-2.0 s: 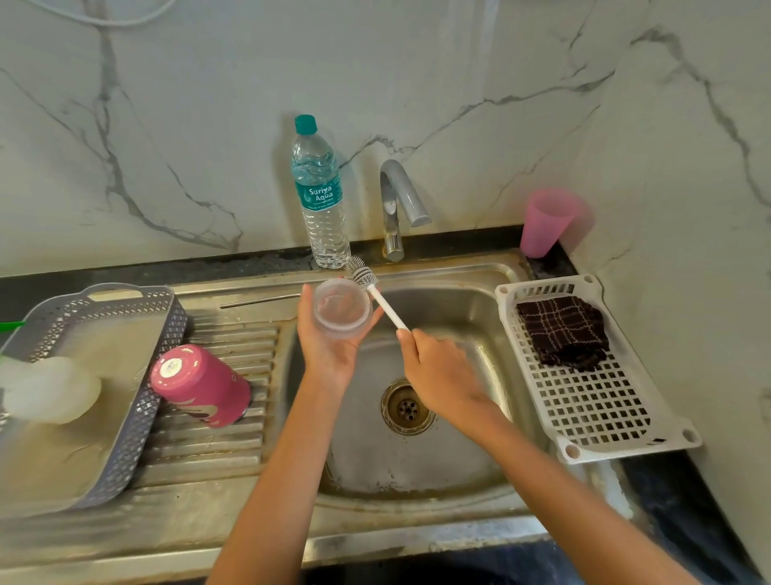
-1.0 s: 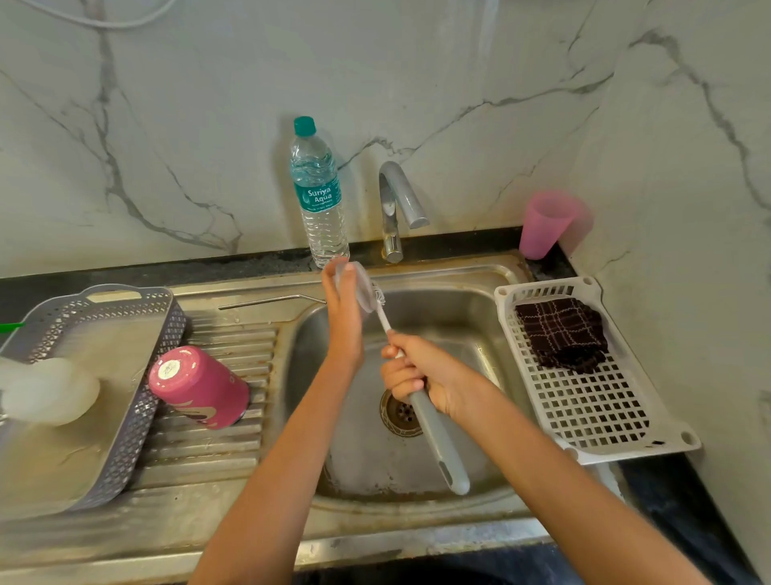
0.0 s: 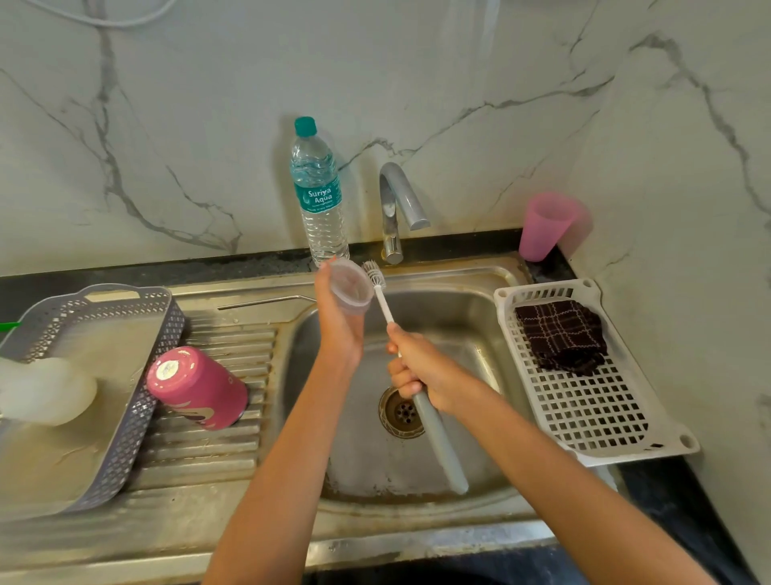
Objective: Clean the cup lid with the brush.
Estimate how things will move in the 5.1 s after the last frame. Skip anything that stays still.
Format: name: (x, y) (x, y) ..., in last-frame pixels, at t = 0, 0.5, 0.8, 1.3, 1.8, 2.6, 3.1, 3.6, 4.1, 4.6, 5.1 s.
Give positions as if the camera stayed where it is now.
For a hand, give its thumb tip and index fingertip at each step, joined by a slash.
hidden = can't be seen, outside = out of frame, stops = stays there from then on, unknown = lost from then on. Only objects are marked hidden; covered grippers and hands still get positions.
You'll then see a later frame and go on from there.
clear plastic cup lid: (349, 285) (339, 291) (351, 298) (356, 311) (369, 296) (369, 304) (334, 291) (343, 300) (349, 310) (336, 320) (330, 328)
white and gray bottle brush: (410, 368) (408, 336) (415, 332) (421, 355) (409, 345) (403, 327) (386, 363) (418, 349) (420, 337) (414, 350) (413, 352)
left hand: (333, 266)/(352, 267) (316, 275)/(343, 270) (328, 288)/(356, 287) (330, 303)/(354, 298) (343, 284)/(369, 279) (348, 289)/(370, 290) (311, 280)/(333, 280) (316, 283)/(340, 281) (323, 284)/(337, 287) (313, 289)/(331, 295) (314, 284)/(328, 295)
right hand: (391, 323)/(393, 349) (398, 326)/(404, 360) (408, 327)/(413, 360) (409, 352)/(419, 370) (402, 342)/(404, 367) (397, 320)/(398, 345) (379, 356)/(382, 385) (411, 349)/(417, 371) (411, 334)/(424, 365) (405, 349)/(421, 377) (404, 349)/(422, 378)

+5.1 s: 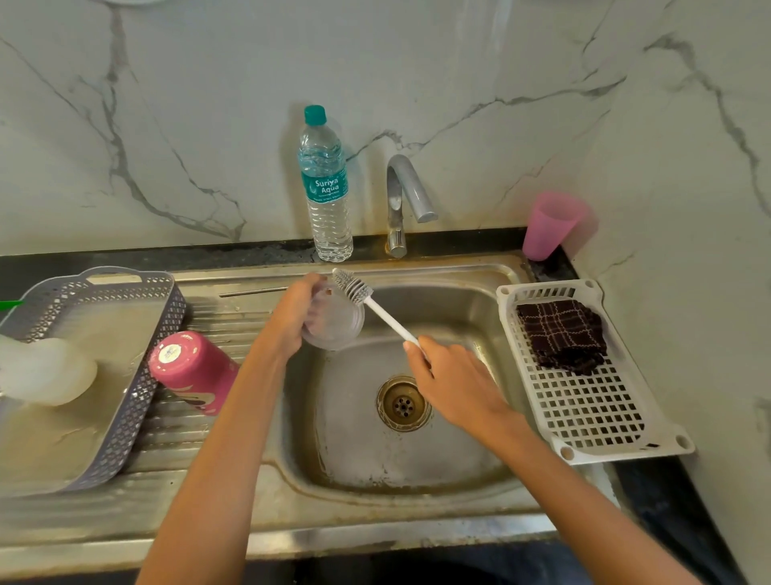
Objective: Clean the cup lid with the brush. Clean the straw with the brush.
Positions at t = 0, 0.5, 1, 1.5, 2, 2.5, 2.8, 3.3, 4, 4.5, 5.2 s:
clear plastic cup lid: (334, 318) (340, 287) (344, 283) (344, 283) (384, 296) (380, 302) (362, 309) (265, 297) (240, 309) (241, 316) (241, 316)
white and gray bottle brush: (417, 345) (405, 348) (411, 348) (417, 341) (406, 319) (411, 315) (406, 332) (400, 342) (398, 347) (403, 343) (417, 341)
left hand: (319, 274)/(333, 286) (318, 279)/(341, 269) (332, 281)/(334, 274) (349, 277)/(345, 269) (363, 280)/(386, 283) (361, 283)/(379, 286) (345, 285)/(361, 299) (285, 305)/(278, 312) (269, 309)/(249, 313) (285, 297)/(286, 288) (286, 297)/(298, 286)
right hand: (407, 341)/(424, 370) (397, 343)/(403, 378) (405, 347)/(408, 376) (409, 339)/(420, 350) (399, 320)/(410, 329) (406, 310)/(413, 329) (398, 329)/(406, 351) (394, 337)/(399, 361) (391, 343)/(403, 372) (394, 339)/(407, 366) (409, 335)/(421, 362)

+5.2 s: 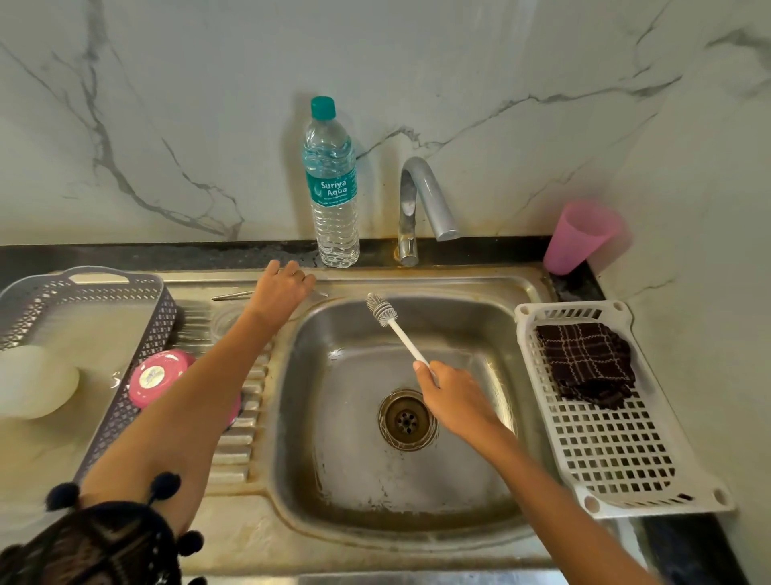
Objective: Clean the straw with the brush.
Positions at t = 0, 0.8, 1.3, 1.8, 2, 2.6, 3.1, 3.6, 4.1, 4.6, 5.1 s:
white and gray bottle brush: (428, 367) (433, 385) (438, 406) (431, 399) (426, 397) (401, 397) (428, 396) (424, 385) (454, 344) (434, 371) (439, 366)
bent metal straw: (269, 293) (345, 353) (360, 410) (338, 407) (322, 394) (331, 353) (319, 351) (323, 367) (339, 388) (328, 393) (300, 379)
left hand: (285, 305)/(298, 293) (345, 323)/(338, 331) (317, 377)/(310, 387) (307, 372)/(300, 382) (294, 362)/(285, 373) (309, 327)/(298, 337) (298, 327)/(288, 334) (303, 311)/(313, 318) (344, 330)/(368, 337) (341, 333)/(361, 343) (351, 337)/(354, 343)
right hand: (418, 360)/(431, 392) (427, 383)/(433, 406) (433, 408)/(438, 427) (429, 403)/(431, 417) (422, 398)/(426, 410) (396, 397)/(405, 407) (424, 391)/(427, 406) (420, 384)/(424, 405) (453, 345)/(459, 354) (431, 371)/(437, 382) (435, 366)/(444, 377)

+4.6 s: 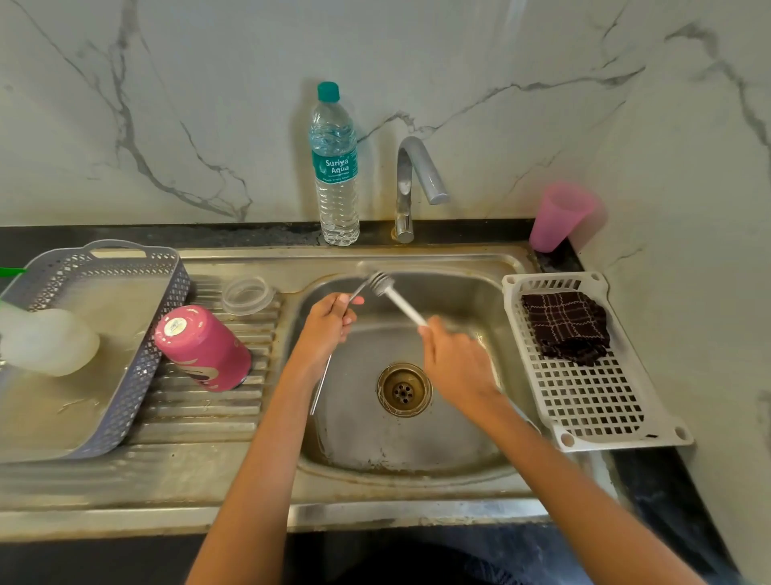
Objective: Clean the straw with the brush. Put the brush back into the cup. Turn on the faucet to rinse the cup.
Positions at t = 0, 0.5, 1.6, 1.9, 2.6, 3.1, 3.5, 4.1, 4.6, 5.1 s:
white and gray bottle brush: (428, 327) (432, 321) (425, 323) (422, 347) (414, 317) (599, 144) (648, 83) (594, 139) (601, 139) (600, 137)
bent metal straw: (334, 340) (307, 332) (265, 257) (267, 266) stops
left hand: (344, 294)/(362, 303) (353, 301)/(355, 306) (292, 267)/(300, 265) (289, 269)/(295, 268) (366, 291)/(369, 290) (451, 246)/(455, 247) (460, 241)/(464, 244) (443, 251)/(449, 255) (404, 275)/(411, 275) (227, 368)/(246, 390)
right hand: (425, 326)/(431, 338) (428, 320)/(436, 331) (421, 327)/(416, 324) (414, 338)/(402, 341) (423, 323)/(423, 309) (570, 171)/(566, 185) (625, 106)/(616, 118) (576, 162)/(579, 169) (595, 170)/(607, 156) (317, 323)/(312, 315)

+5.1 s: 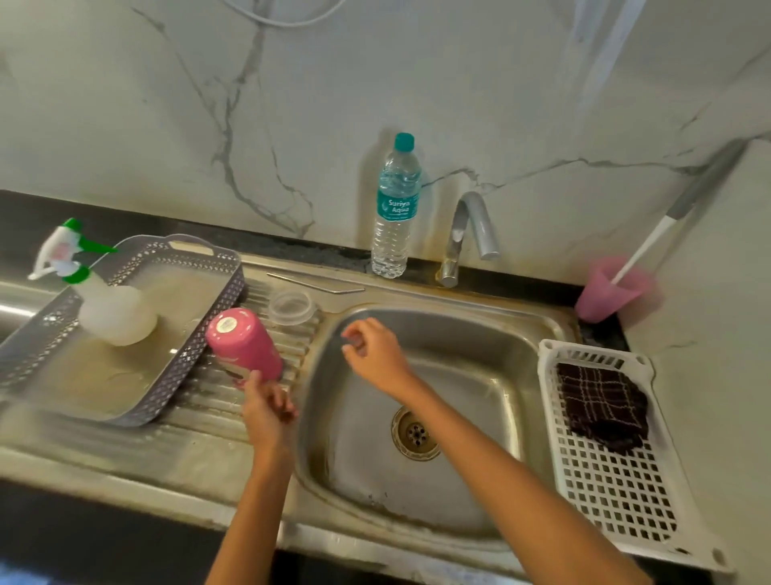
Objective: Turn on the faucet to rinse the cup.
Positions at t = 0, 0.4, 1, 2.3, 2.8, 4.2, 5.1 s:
pink steel tumbler: (245, 344) (244, 348) (369, 329) (432, 330) (428, 333) (429, 322) (429, 331)
left hand: (261, 372)/(274, 397) (210, 360)/(223, 357) (343, 313)/(378, 328) (447, 355)/(426, 308) (445, 362)/(423, 312) (412, 299)/(417, 308) (413, 309)/(423, 316)
right hand: (350, 348)/(348, 339) (258, 371)/(269, 316) (365, 370)/(380, 310) (452, 287)/(454, 249) (437, 293)/(446, 263) (423, 324)/(431, 324) (432, 357)/(427, 333)

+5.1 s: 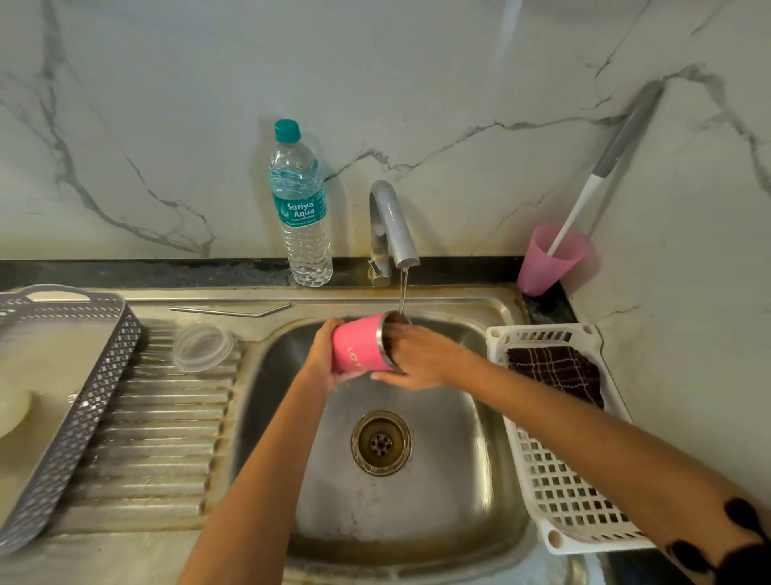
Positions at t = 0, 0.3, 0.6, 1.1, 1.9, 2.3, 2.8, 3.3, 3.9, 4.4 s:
pink steel tumbler: (366, 344) (377, 350) (375, 339) (362, 345) (367, 346) (382, 344) (372, 357) (390, 360) (390, 358) (386, 353)
left hand: (346, 320)/(358, 326) (354, 325)/(362, 331) (348, 308)/(351, 318) (338, 321)/(348, 329) (341, 350)/(360, 357) (359, 314)/(371, 323) (338, 317)/(337, 330) (359, 308)/(366, 309) (356, 317)/(360, 329) (363, 349)/(384, 349)
right hand: (372, 376)/(363, 347) (356, 338)/(360, 337) (391, 374)/(385, 360) (372, 372)/(376, 359) (369, 311)/(391, 331) (375, 315)/(371, 333) (382, 312)/(390, 341) (373, 304)/(373, 331) (381, 323)/(372, 333) (392, 300)/(387, 314)

